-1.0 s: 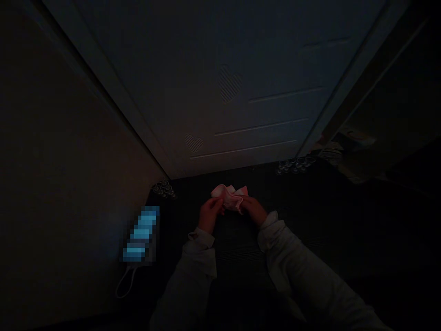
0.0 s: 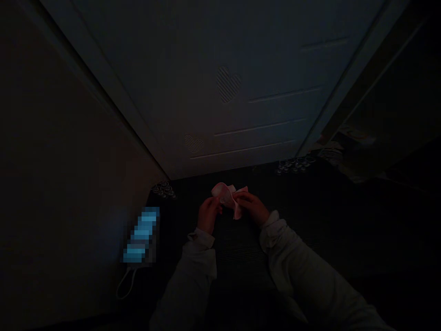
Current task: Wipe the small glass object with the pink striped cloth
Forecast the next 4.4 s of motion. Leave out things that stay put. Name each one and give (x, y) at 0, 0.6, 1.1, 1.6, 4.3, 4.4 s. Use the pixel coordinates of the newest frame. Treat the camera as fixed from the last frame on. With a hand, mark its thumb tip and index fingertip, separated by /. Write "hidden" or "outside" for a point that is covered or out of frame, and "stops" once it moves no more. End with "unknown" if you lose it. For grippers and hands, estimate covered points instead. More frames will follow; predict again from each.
pink striped cloth: (230, 198) (230, 195) (230, 196) (252, 181) (239, 207) (238, 207)
right hand: (237, 201)/(232, 197) (236, 202)/(229, 198) (233, 203)/(231, 199) (260, 186)/(258, 182) (245, 194)/(243, 194) (242, 196)/(241, 194)

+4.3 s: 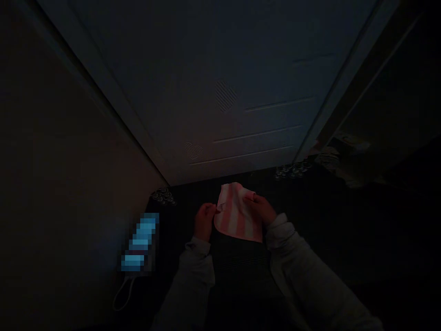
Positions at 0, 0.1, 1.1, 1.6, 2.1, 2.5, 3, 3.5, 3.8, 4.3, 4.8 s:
left hand: (214, 206)/(215, 206) (217, 207)/(217, 208) (222, 210)/(220, 212) (219, 209)/(220, 205) (216, 207)/(218, 204) (225, 212)/(224, 204) (223, 212)/(220, 200) (224, 211)/(223, 204) (223, 211)/(223, 207) (218, 207)/(223, 215) (224, 212)/(223, 206)
right hand: (244, 200)/(242, 200) (241, 202)/(240, 200) (231, 213)/(229, 209) (235, 209)/(233, 206) unknown

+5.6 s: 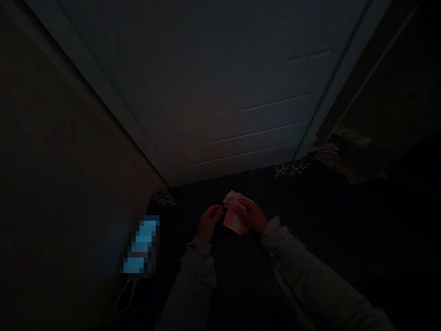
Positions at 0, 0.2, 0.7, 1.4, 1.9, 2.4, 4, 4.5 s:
small shiny glass object: (224, 208) (225, 208) (224, 209) (223, 207) (219, 199) (213, 196) hidden (215, 197)
left hand: (222, 210)/(223, 208) (223, 212)/(224, 208) (220, 209)/(223, 208) (224, 212)/(223, 206) (213, 206)/(213, 204) (207, 205)/(207, 203) unknown
right hand: (235, 208)/(231, 206) (235, 208)/(232, 205) (235, 209)/(231, 207) (235, 208)/(231, 206) (244, 200)/(241, 203) (242, 206)/(240, 203) (272, 184)/(272, 178) (280, 181)/(280, 176)

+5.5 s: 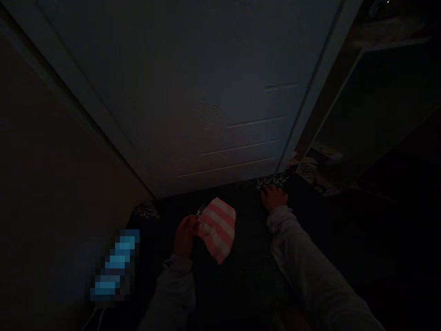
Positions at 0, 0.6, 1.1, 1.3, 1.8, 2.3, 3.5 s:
right hand: (262, 191)/(263, 187) (269, 190)/(268, 188) (270, 191)/(270, 186) (270, 191)/(269, 187) (270, 191)/(269, 187) (279, 191)/(278, 185) (277, 193)/(274, 189)

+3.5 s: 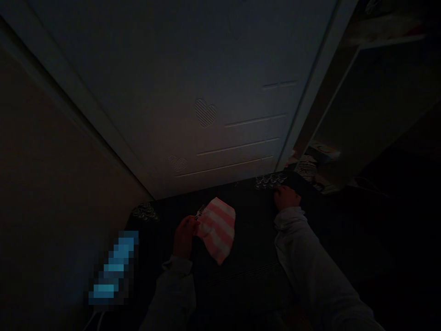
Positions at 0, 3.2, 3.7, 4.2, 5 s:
right hand: (278, 192)/(274, 188) (263, 194)/(259, 187) stops

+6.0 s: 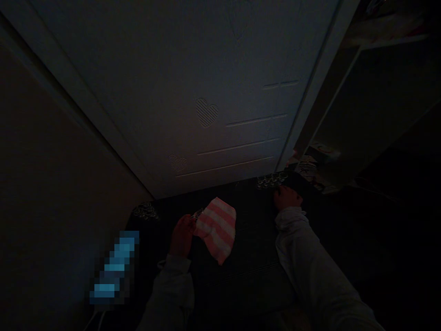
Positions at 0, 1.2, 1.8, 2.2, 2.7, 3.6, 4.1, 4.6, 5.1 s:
pink striped cloth: (218, 228) (218, 222) (225, 226) (225, 235) (226, 239) (224, 237) (226, 242) stops
small shiny glass object: (197, 213) (193, 213) (207, 218) (209, 223) stops
left hand: (188, 218)/(189, 216) (188, 222)/(185, 220) (199, 225)/(198, 222) (202, 226)/(202, 223) (204, 224)/(207, 225) (205, 226)/(206, 223) (207, 228)/(209, 224) stops
right hand: (278, 191)/(278, 186) (201, 244)/(204, 234) (225, 209)/(222, 213) (216, 217)/(215, 215) (215, 220)/(214, 222) (220, 216)/(214, 218) (215, 224)/(212, 226) (216, 224)/(217, 227) (218, 217)/(214, 224)

